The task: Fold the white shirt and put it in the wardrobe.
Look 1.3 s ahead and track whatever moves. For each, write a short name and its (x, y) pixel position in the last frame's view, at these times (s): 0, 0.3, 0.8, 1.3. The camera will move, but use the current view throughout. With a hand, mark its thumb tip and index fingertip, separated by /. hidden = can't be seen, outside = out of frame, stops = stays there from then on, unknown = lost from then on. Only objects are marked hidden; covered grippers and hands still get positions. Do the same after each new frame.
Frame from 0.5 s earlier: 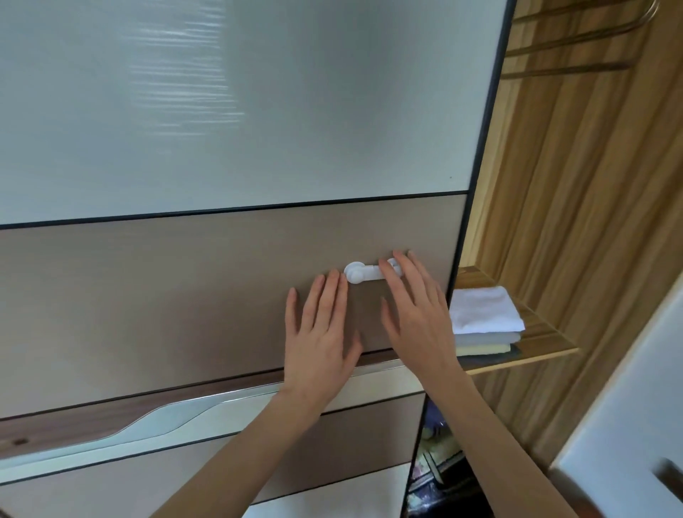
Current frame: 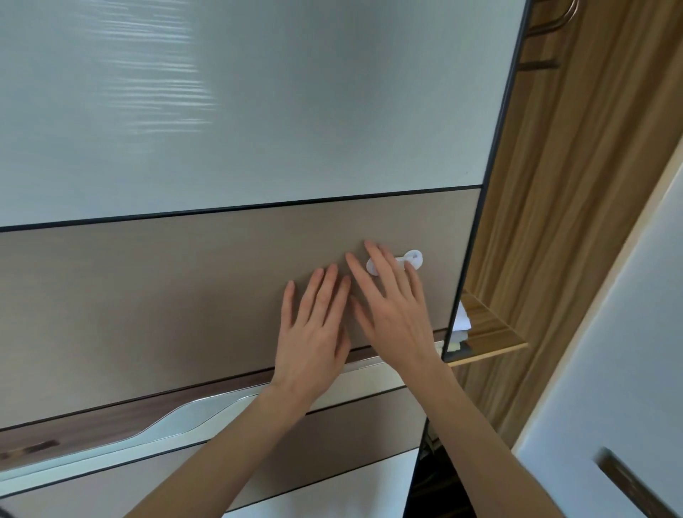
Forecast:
sliding wardrobe door: (235, 260) (288, 255) (344, 249) (368, 249)
left hand: (338, 323)/(338, 275) (348, 318)/(348, 274) (372, 318)/(369, 277) (399, 312)/(406, 273)
right hand: (358, 292)/(358, 256) (397, 290)/(411, 249) (422, 288)/(439, 249) (458, 284)/(480, 245)

